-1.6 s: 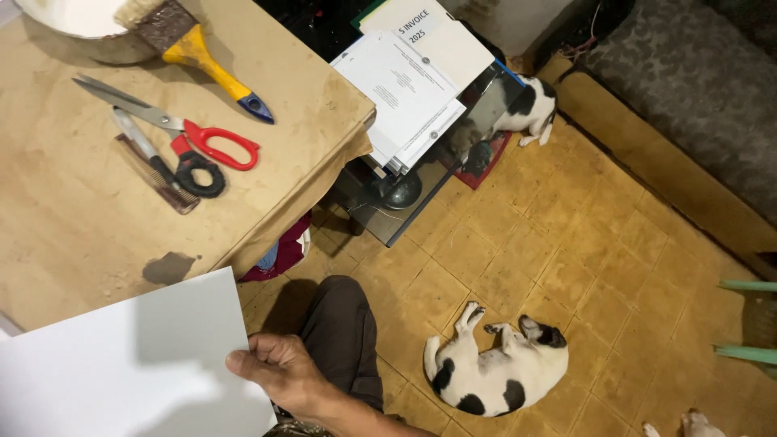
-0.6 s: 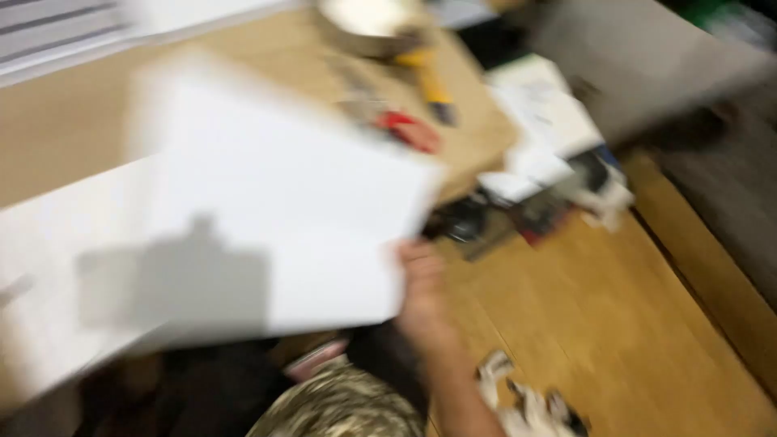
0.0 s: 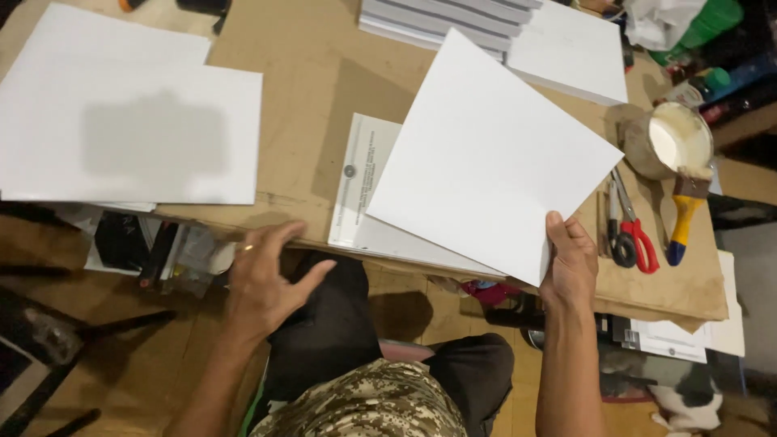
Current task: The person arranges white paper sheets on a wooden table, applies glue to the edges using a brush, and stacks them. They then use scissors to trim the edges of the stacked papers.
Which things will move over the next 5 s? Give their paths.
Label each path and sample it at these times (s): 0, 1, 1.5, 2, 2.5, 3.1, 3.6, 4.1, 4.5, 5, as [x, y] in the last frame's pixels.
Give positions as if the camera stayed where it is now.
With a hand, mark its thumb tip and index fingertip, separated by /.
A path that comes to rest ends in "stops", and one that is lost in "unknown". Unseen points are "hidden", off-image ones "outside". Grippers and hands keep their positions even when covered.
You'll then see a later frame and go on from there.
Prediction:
blank white paper sheet: [492, 164] [509, 160] [440, 180] [436, 187] [435, 189] [434, 189] [413, 195] stops
left hand: [329, 265]/[303, 226] [335, 253]/[323, 231] [337, 254]/[321, 227] [341, 253]/[331, 228] [341, 250]/[333, 233] [340, 248]/[334, 235] [339, 250]/[342, 245] [336, 249]/[330, 239] stops
right hand: [557, 216]/[552, 213] [555, 212]/[551, 207] [516, 209]/[513, 214] [511, 209]/[509, 218] [508, 210]/[505, 218] [505, 210]/[503, 216] [495, 217]/[501, 201] [494, 221]/[505, 206] [495, 277]/[496, 265] [492, 276]/[498, 270]

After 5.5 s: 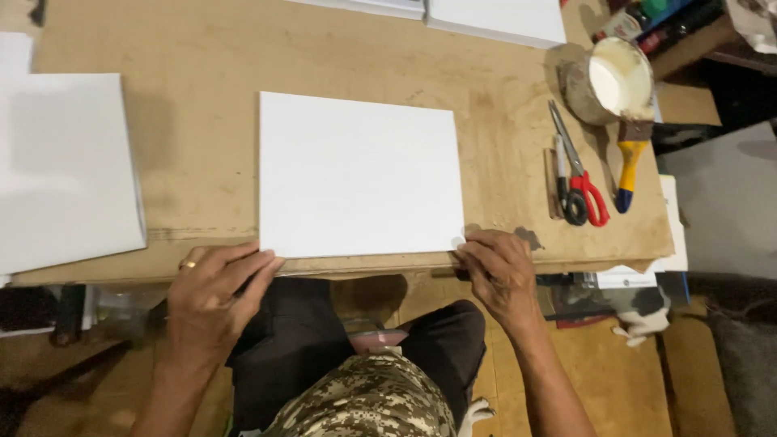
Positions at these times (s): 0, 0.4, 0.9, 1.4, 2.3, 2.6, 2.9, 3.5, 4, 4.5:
brown comb: [551, 183] [551, 183] [551, 183] [551, 183] [551, 183] [524, 198] [504, 235] [401, 246] [268, 246] [463, 237]
left hand: [278, 259]/[271, 255] [366, 266]/[370, 257] [289, 261]/[295, 258] [284, 259]/[286, 250] [292, 271]/[297, 253] [289, 245]/[293, 212] [278, 252]/[280, 169] [265, 262]/[284, 166] stops
right hand: [462, 252]/[461, 247] [452, 255]/[455, 245] [450, 252]/[450, 246] [332, 270]/[315, 257] [533, 203]/[540, 196] [514, 213]/[538, 186] [489, 252]/[492, 238] [405, 282]/[399, 236] [291, 312]/[279, 245] [447, 279]/[461, 245]

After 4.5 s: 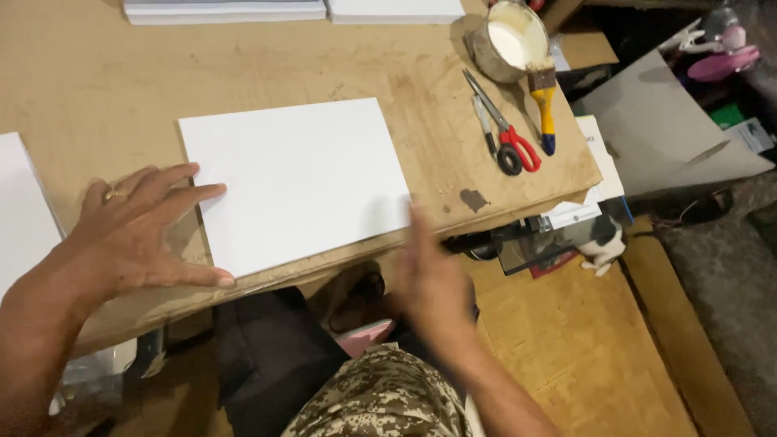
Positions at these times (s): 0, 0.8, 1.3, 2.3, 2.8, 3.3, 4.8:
blank white paper sheet: [297, 185] [297, 185] [297, 185] [297, 185] [301, 181] [280, 209] [287, 196]
brown comb: [412, 212] [257, 271] [428, 162] [452, 142] stops
white pen with black grip: [486, 126] [486, 126] [486, 126] [486, 126] [509, 105] [404, 138] [379, 197]
left hand: [227, 287]/[221, 192] [222, 306]/[219, 193] [253, 253]/[237, 189] [260, 264]/[238, 262] [394, 138]/[360, 101] [416, 253]/[407, 207] [325, 285]/[333, 270]
right hand: [406, 254]/[410, 219] [286, 323]/[267, 257] [437, 175]/[431, 173] [483, 195]/[471, 192] [494, 130]/[496, 116] [382, 146]/[370, 138] [356, 210]/[351, 213]

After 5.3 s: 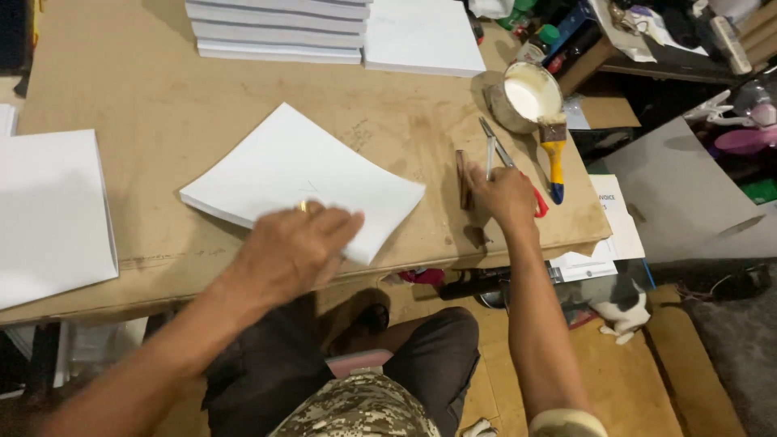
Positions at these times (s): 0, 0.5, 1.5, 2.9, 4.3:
blank white paper sheet: [303, 182] [296, 190] [301, 227] [362, 254] [373, 255]
red and black scissors: [510, 165] [510, 165] [532, 227] [475, 379] [458, 383]
white pen with black grip: [490, 158] [486, 175] stops
left hand: [337, 241]/[345, 229] [187, 169]/[173, 167] [347, 309]/[351, 323] [431, 323]/[426, 319] [446, 322]/[430, 306]
right hand: [471, 171]/[479, 189] [466, 198]/[470, 189] [522, 254]/[539, 247] [467, 409]/[451, 430] [432, 410]/[443, 426]

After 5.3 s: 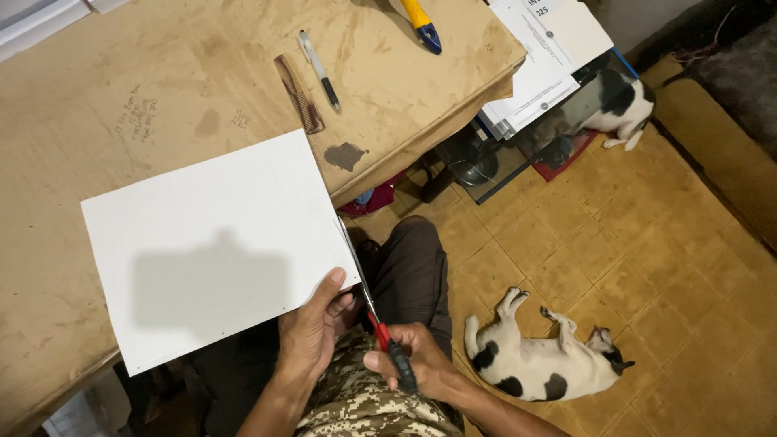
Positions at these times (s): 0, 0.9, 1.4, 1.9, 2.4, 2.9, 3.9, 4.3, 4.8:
blank white paper sheet: [218, 249] [218, 248] [220, 247] [220, 247] [221, 248] [217, 248] [227, 290] [230, 308] [228, 308]
left hand: [341, 273]/[320, 254] [342, 270]/[322, 255] [342, 271]/[321, 254] [343, 272]/[322, 253] [342, 272]/[325, 256] [278, 288]/[256, 270] [299, 397]/[289, 332] [308, 404]/[297, 346] [300, 409]/[292, 350]
right hand: [364, 357]/[388, 363] [363, 358]/[394, 372] [364, 354]/[386, 363] [365, 355]/[389, 365] [361, 353]/[388, 367] [378, 365]/[394, 370] [374, 353]/[400, 365] [356, 354]/[349, 346] [366, 359]/[389, 370]

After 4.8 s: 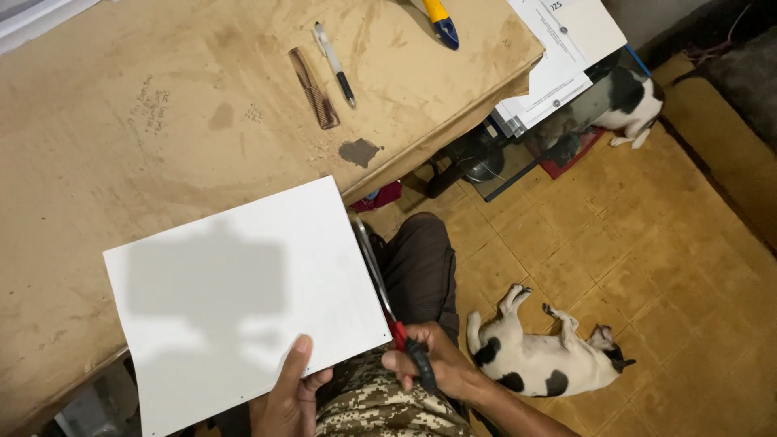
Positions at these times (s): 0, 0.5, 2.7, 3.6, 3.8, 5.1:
blank white paper sheet: [244, 305] [245, 315] [248, 322] [172, 223] [171, 223] [212, 241]
red and black scissors: [396, 324] [391, 341] [390, 297] [411, 289] [402, 299] [368, 338]
left hand: [317, 406]/[307, 347] [313, 367]/[296, 345] [286, 374]/[280, 360] [233, 337]/[244, 328] [253, 303]/[255, 304] [326, 295]/[308, 285]
right hand: [380, 357]/[403, 368] [367, 358]/[374, 362] [376, 325]/[386, 339] [392, 315]/[410, 329] [385, 330]/[403, 339] [366, 375]/[374, 384]

